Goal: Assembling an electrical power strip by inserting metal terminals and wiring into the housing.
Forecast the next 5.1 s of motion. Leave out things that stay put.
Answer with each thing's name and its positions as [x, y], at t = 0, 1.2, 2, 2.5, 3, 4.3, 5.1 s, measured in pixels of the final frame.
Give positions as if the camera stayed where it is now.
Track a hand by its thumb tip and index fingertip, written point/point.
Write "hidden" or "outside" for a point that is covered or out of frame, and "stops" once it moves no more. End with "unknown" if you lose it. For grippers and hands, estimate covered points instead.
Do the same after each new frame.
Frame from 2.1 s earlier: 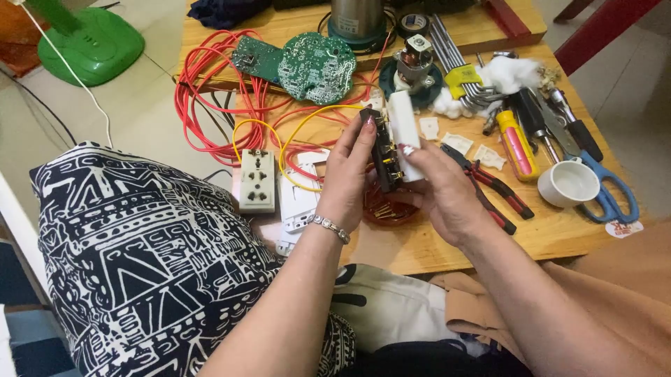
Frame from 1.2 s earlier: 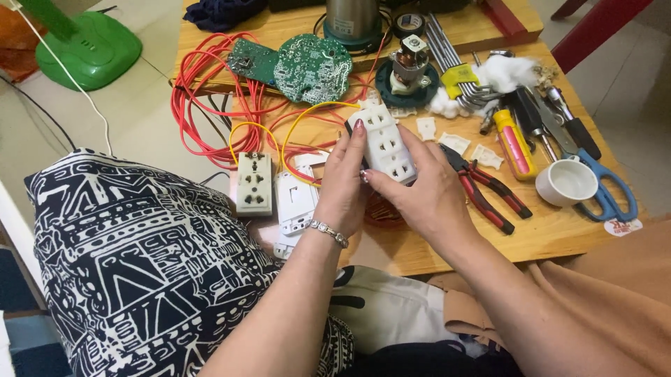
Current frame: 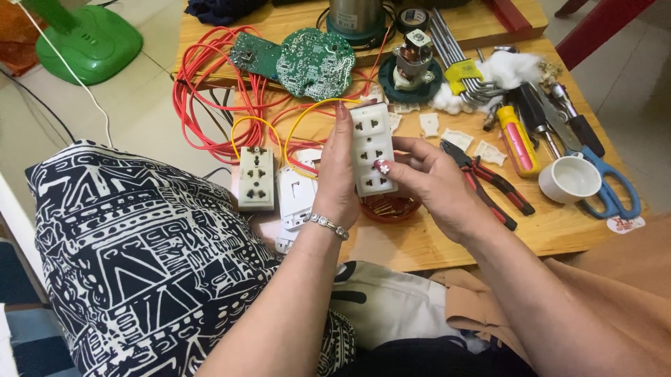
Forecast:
white power strip cover: [372, 149] [421, 121] [416, 116] [413, 136] [400, 142] [361, 142] [363, 141]
black power strip base: hidden hidden hidden hidden [385, 128] [342, 132] [344, 130]
left hand: [340, 112]/[368, 109] [387, 131]/[383, 134] [382, 126]/[379, 121] [412, 142]/[392, 126] [406, 159]/[390, 122] [367, 144]/[335, 129] [373, 144]/[342, 127]
right hand: [378, 163]/[381, 141] [418, 137]/[416, 141] [441, 119]/[423, 130] [427, 122]/[419, 125] [415, 139]/[406, 142] [408, 190]/[408, 188] [407, 173]/[409, 178]

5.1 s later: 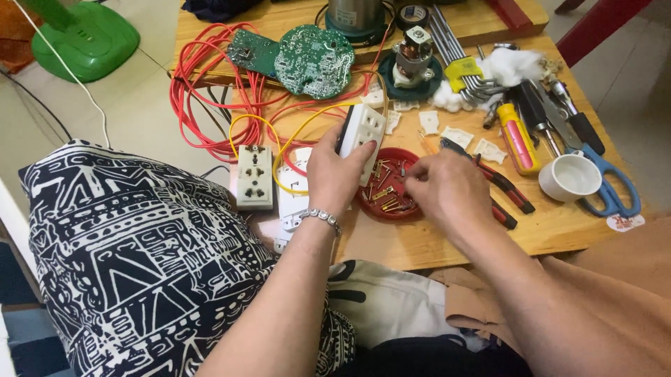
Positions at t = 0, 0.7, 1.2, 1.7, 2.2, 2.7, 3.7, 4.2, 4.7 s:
white power strip cover: [363, 141] [383, 147] [389, 145] [365, 144] [369, 143] [377, 144] [403, 154] [402, 155] [379, 136]
black power strip base: [344, 131] [366, 132] [372, 132] hidden hidden hidden [383, 137] [383, 138] [361, 124]
left hand: [373, 145]/[342, 128] [394, 156]/[367, 121] [400, 157]/[375, 122] [385, 136]/[354, 136] [386, 138]/[359, 134] [396, 142]/[367, 134] [417, 163]/[396, 152] [418, 165]/[400, 155] [394, 144]/[367, 132]
right hand: [407, 174]/[409, 178] [410, 151]/[415, 148] [413, 153]/[419, 149] [420, 188]/[416, 184] [399, 195]/[408, 193] [414, 172]/[412, 168] [435, 119]/[429, 136] [432, 119]/[426, 141] [451, 139]/[455, 106]

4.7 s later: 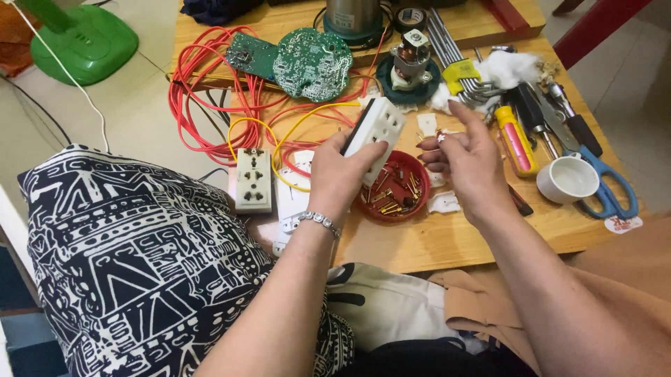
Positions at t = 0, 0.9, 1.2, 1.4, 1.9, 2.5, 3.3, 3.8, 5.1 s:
white power strip cover: [375, 138] [381, 153] [383, 153] [385, 154] [383, 152] [384, 150] [387, 149] [389, 149] [352, 141]
black power strip base: [358, 126] [367, 138] [368, 138] [369, 139] [374, 141] [367, 138] [369, 133] [372, 134] [334, 131]
small metal screw: hidden [403, 145] [403, 144] hidden hidden hidden [401, 142] [400, 140] [360, 133]
left hand: [391, 146]/[364, 134] [398, 160]/[369, 148] [399, 158]/[371, 146] [400, 159]/[372, 146] [396, 165]/[377, 150] [397, 162]/[372, 147] [405, 155]/[381, 145] [408, 156]/[384, 144] [371, 145]/[347, 139]
right hand: [447, 140]/[451, 108] [410, 153]/[409, 139] [411, 152]/[411, 139] [409, 154]/[411, 145] [404, 155]/[407, 147] [402, 157]/[402, 156] [406, 148]/[412, 144] [409, 146]/[419, 145] [456, 181]/[458, 173]

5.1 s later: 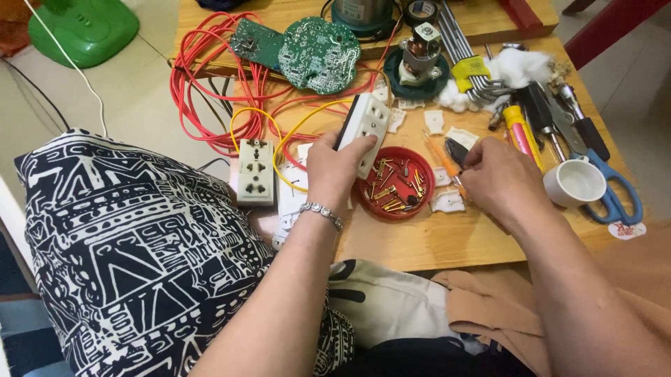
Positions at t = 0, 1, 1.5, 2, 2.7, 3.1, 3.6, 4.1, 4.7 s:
white power strip cover: [364, 133] [376, 133] [378, 142] [376, 149] [381, 152] [381, 152] [384, 147] stops
black power strip base: [346, 123] [356, 120] [361, 129] [358, 136] [364, 137] [364, 137] [371, 137] stops
small orange screwdriver: [447, 162] [453, 146] [444, 162] [448, 167] [448, 169] [448, 169] [443, 171] [442, 173] [434, 168]
small metal screw: [372, 126] [384, 125] [388, 135] [384, 142] [392, 145] [393, 145] hidden hidden hidden
left hand: [385, 138]/[359, 131] [396, 138]/[365, 128] [394, 150]/[367, 134] [397, 156]/[370, 142] [394, 156]/[364, 140] [396, 158]/[365, 141] [390, 162]/[367, 142] stops
right hand: [467, 178]/[468, 171] [465, 163]/[459, 154] [451, 178]/[442, 157] [450, 179]/[447, 161] [451, 181]/[449, 165] [448, 179]/[450, 167] [456, 175]/[448, 171] [448, 186]/[454, 176] [445, 182]/[449, 184]

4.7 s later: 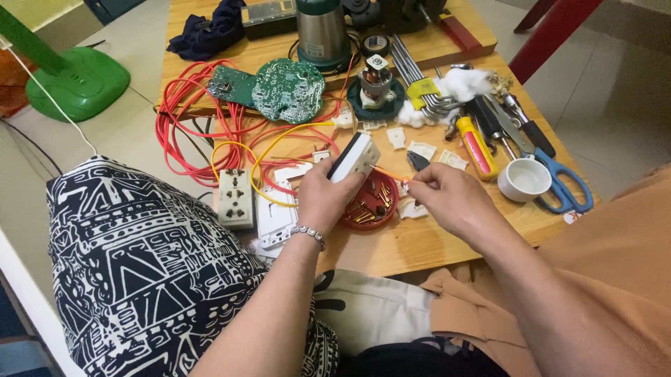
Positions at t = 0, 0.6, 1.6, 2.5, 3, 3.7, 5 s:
white power strip cover: [356, 162] [357, 163] [358, 162] [360, 163] [362, 163] [364, 166] [382, 178]
black power strip base: [344, 155] [343, 155] [344, 154] [347, 155] [349, 156] [352, 158] [371, 162]
small orange screwdriver: [401, 178] [399, 177] [404, 178] [401, 177] [399, 179] [396, 182] [423, 155]
left hand: [363, 178]/[344, 162] [362, 178]/[343, 163] [363, 177]/[344, 161] [366, 177]/[347, 162] [366, 179]/[350, 162] [367, 180]/[351, 165] [390, 175]/[370, 155]
right hand: [410, 189]/[416, 192] [413, 184]/[419, 190] [409, 190]/[413, 184] [415, 181]/[413, 197] [412, 183]/[410, 197] [408, 190]/[403, 204] [408, 154]/[407, 170]

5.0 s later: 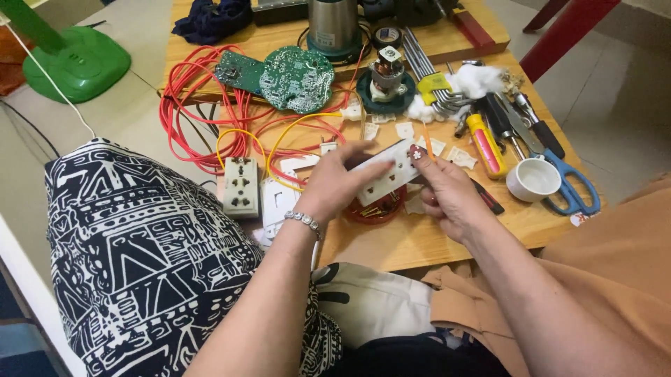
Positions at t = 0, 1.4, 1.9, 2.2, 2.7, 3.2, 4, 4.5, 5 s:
white power strip cover: [386, 172] [347, 133] [333, 133] [329, 129] stops
small orange screwdriver: [429, 149] [420, 165] [403, 175] [390, 181] [407, 175] [406, 172] [395, 178] [399, 174] [399, 170]
left hand: [395, 169]/[374, 148] [349, 141]/[329, 149] [336, 138]/[324, 147] [331, 136]/[326, 145] stops
right hand: [414, 148]/[412, 164] [396, 173]/[397, 182] [398, 189]/[400, 189] [382, 200]/[386, 197] [399, 186]/[401, 179] [411, 192]/[405, 181] [405, 201]/[392, 196] [409, 192]/[403, 172] [415, 177]/[414, 168]

